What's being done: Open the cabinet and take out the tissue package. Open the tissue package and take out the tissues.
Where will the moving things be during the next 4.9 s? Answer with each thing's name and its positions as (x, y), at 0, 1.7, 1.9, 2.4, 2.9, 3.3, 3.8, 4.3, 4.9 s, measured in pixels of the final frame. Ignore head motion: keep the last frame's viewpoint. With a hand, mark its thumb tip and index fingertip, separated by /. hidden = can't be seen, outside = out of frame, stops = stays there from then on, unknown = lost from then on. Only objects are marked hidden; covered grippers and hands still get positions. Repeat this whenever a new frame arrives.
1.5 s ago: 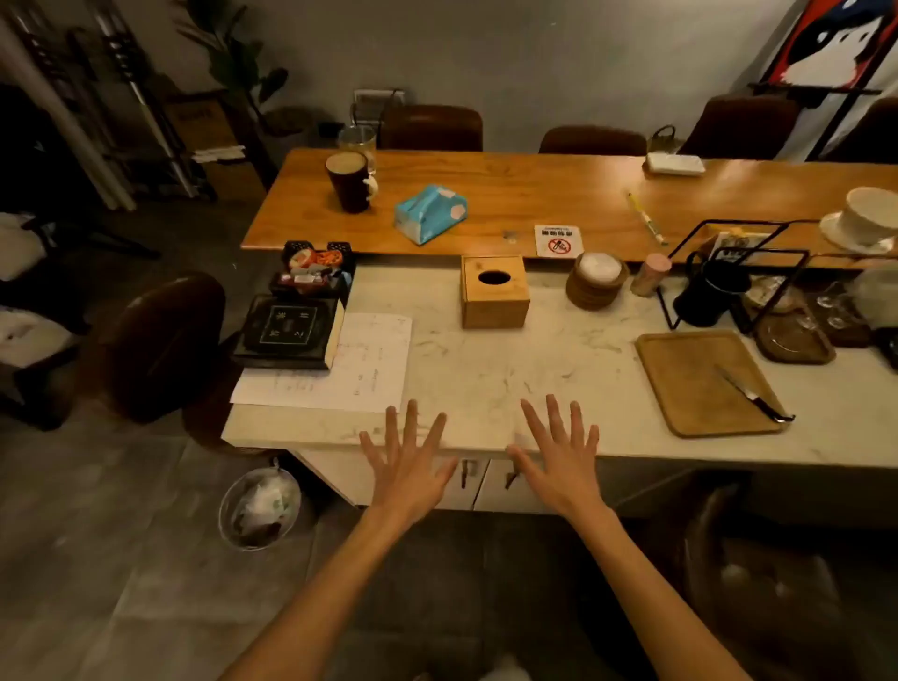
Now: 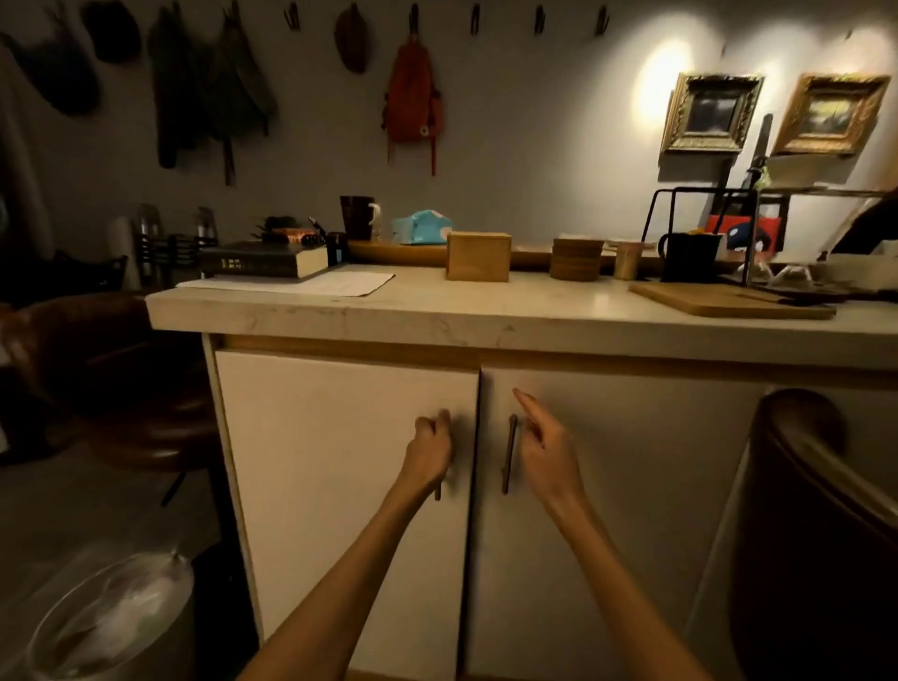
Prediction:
white cabinet door: (348, 506) (97, 600) (87, 592) (89, 599) (103, 617) (232, 571) (322, 477) (289, 360) (255, 48)
clear plastic bag: hidden (362, 460) (356, 454) (365, 484) (339, 509) (401, 430) (552, 349) (520, 256) outside
stack of white tissues: hidden hidden hidden (311, 506) (311, 501) (370, 384) (511, 294) (475, 164) outside
left hand: (445, 411)/(445, 432) (185, 415)/(166, 390) (163, 413)/(147, 390) (168, 411)/(156, 387) (180, 412)/(163, 386) (242, 413)/(237, 412) (354, 374)/(299, 383) (363, 337)/(372, 359) outside/(405, 41)
right hand: (522, 427)/(519, 389) (299, 487)/(306, 471) (297, 470)/(309, 461) (332, 538)/(316, 487) (323, 510)/(325, 472) (386, 406)/(380, 364) (524, 308)/(519, 293) (485, 159)/(486, 168) outside

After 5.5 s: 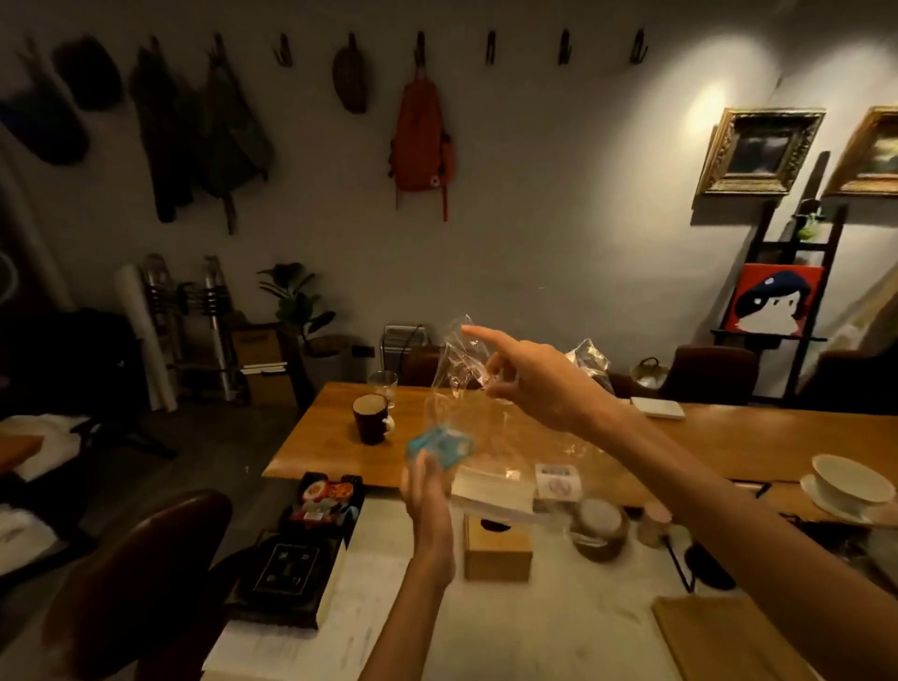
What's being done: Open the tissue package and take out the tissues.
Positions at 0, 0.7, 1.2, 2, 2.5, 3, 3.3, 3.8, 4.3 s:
clear plastic bag: (498, 428) (509, 375) (481, 322) (421, 410) (522, 389) (577, 408) (582, 396) (524, 350) (542, 379)
stack of white tissues: (491, 498) (473, 438) (462, 365) (372, 418) hidden hidden hidden (507, 395) (524, 439)
left hand: (432, 452)/(432, 448) (474, 282)/(474, 283) (392, 247)/(405, 256) (475, 335)/(487, 324) (498, 382)/(510, 361) (563, 417)/(562, 386) (578, 402)/(580, 368) (494, 324)/(494, 311) (508, 291)/(517, 275)
right hand: (488, 385)/(464, 318) (579, 305)/(594, 296) (555, 240)/(551, 238) (475, 299)/(530, 281) (462, 323)/(473, 300) (518, 344)/(578, 365) (552, 363)/(563, 349) (558, 300)/(549, 246) (495, 271)/(497, 260)

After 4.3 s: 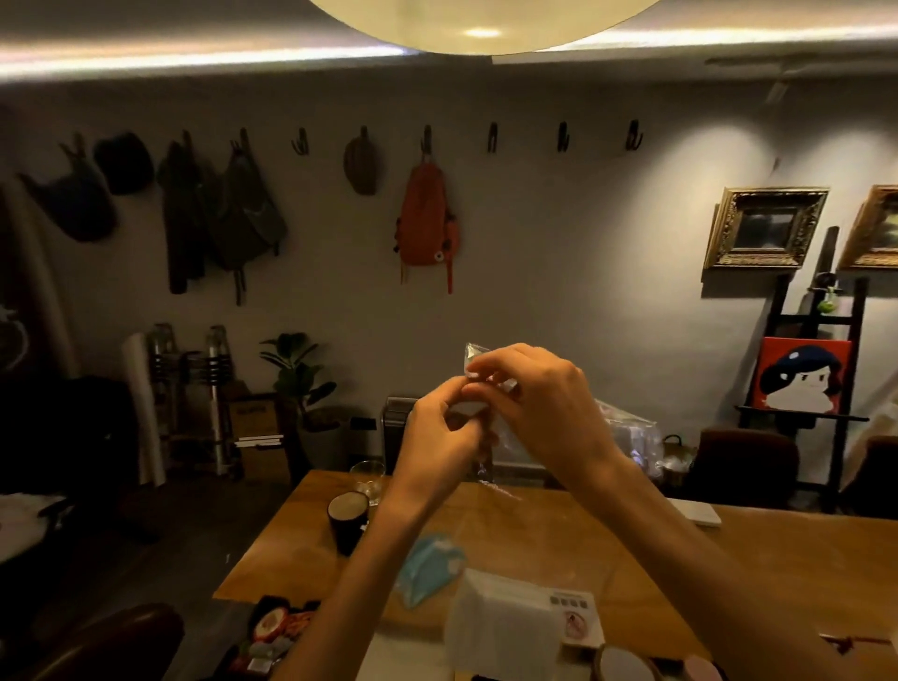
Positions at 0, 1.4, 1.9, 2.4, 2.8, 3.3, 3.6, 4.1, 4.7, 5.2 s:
clear plastic bag: (533, 520) (505, 458) (532, 473) (529, 466) (521, 550) outside outside outside (422, 667) (510, 539)
stack of white tissues: (505, 625) (531, 527) (609, 612) (605, 601) outside outside outside outside outside (416, 604)
left hand: (488, 406)/(498, 385) (459, 365)/(460, 361) (525, 250)/(528, 249) (584, 318)/(574, 317) (501, 409)/(500, 420) (500, 629)/(495, 640) (488, 604)/(486, 606) (468, 578)/(468, 584) outside (413, 607)/(413, 586)
right hand: (469, 384)/(473, 367) (544, 391)/(545, 353) (591, 406)/(600, 358) (582, 415)/(590, 360) (592, 505)/(592, 449) outside outside/(474, 642) outside/(435, 675) (434, 578)/(423, 569) (598, 520)/(554, 549)

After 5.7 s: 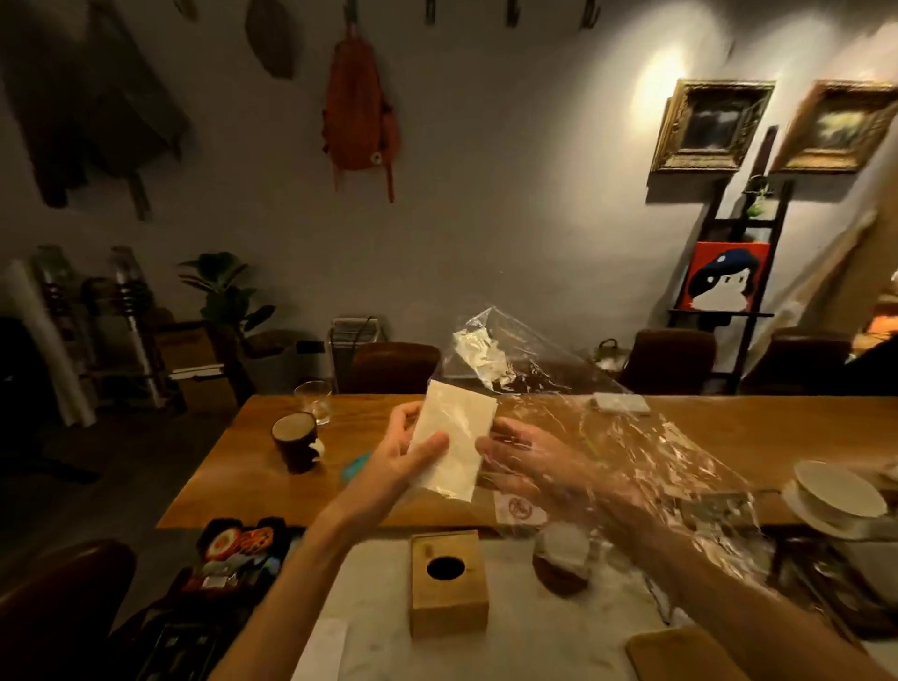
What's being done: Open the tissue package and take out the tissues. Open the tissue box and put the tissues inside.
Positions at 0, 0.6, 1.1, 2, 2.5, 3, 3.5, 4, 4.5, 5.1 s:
clear plastic bag: (575, 442) (499, 477) (292, 463) (244, 597) stops
stack of white tissues: (452, 440) (436, 474) (501, 448) (475, 599) (495, 664) outside outside outside outside outside
wooden tissue box: (448, 583) (448, 583) (448, 583) (448, 583) (448, 583) (448, 583) (448, 583) (448, 583) (448, 583) (440, 651)
left hand: (446, 434)/(437, 400) (393, 458)/(401, 440) (161, 577)/(179, 550) outside (489, 680)/(477, 642) outside/(478, 663) outside/(484, 666) outside/(512, 676) (394, 565)/(389, 560) (402, 661)/(405, 634)
right hand: (472, 445)/(463, 426) (462, 483)/(450, 457) (504, 445)/(497, 433) (471, 599)/(464, 590) outside/(485, 662) outside/(528, 665) outside/(534, 657) outside (496, 560)/(480, 568) outside/(475, 634)

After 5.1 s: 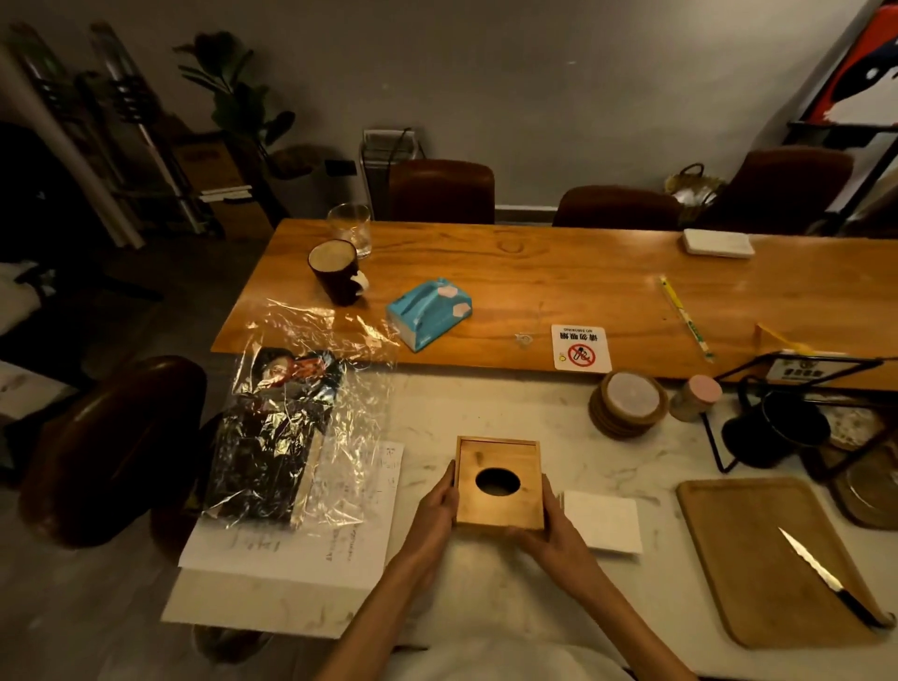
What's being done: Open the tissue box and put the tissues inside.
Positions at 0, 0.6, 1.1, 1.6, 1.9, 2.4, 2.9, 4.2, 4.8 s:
stack of white tissues: (602, 522) (602, 522) (602, 522) (605, 523) (624, 531) (626, 554) (615, 552) (485, 503) (484, 499)
wooden tissue box: (498, 486) (500, 490) (514, 496) (514, 496) (514, 496) (514, 496) (514, 496) (499, 494) (500, 489)
left hand: (457, 485)/(459, 461) (450, 484)/(459, 464) (494, 480)/(504, 459) (585, 521)/(548, 473) (593, 537)/(586, 478) (607, 568)/(591, 501) (597, 569)/(596, 509) (459, 483)/(464, 471) (458, 478)/(461, 468)
right hand: (504, 528)/(529, 469) (530, 436)/(523, 437) (600, 429)/(601, 418) (615, 532)/(626, 522) (633, 567)/(643, 522) (629, 568)/(657, 519) (602, 564)/(615, 490) (487, 498)/(486, 485) (480, 487)/(470, 474)

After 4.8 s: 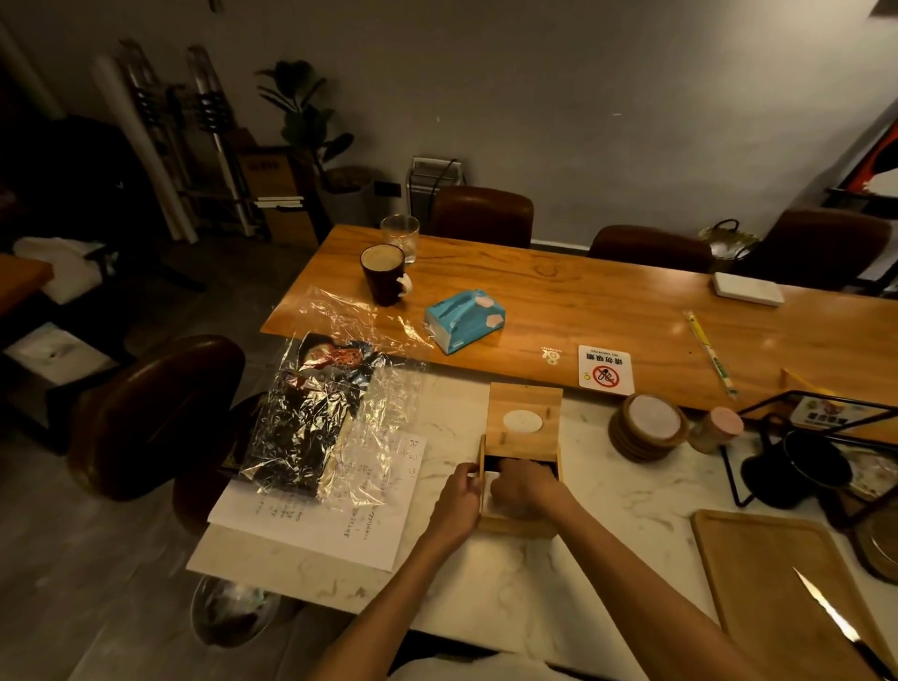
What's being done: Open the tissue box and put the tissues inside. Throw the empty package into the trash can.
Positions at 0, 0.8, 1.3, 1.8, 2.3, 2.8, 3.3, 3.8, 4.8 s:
clear plastic bag: (337, 400) (337, 400) (337, 400) (337, 400) (337, 400) (337, 400) (337, 400) (337, 400) (322, 381)
stack of white tissues: (502, 496) (504, 494) (520, 497) (517, 500) (520, 501) (521, 500) (527, 471) (527, 417) hidden
wooden tissue box: (518, 489) (520, 491) (519, 492) (519, 492) (519, 492) (524, 493) (529, 473) (528, 421) (474, 416)
left hand: (478, 474)/(482, 466) (480, 473)/(485, 468) (499, 503)/(500, 468) (480, 505)/(484, 485) (491, 474)/(497, 464) (489, 431)/(504, 448) (514, 453)/(491, 443) (512, 400)/(501, 394) (262, 373)/(263, 369)
right hand: (498, 485)/(489, 474) (501, 499)/(486, 475) (544, 504)/(544, 481) (549, 513)/(544, 494) (548, 498)/(547, 475) (580, 453)/(557, 460) (564, 465)/(552, 457) (557, 409)/(550, 413) (390, 374)/(397, 365)

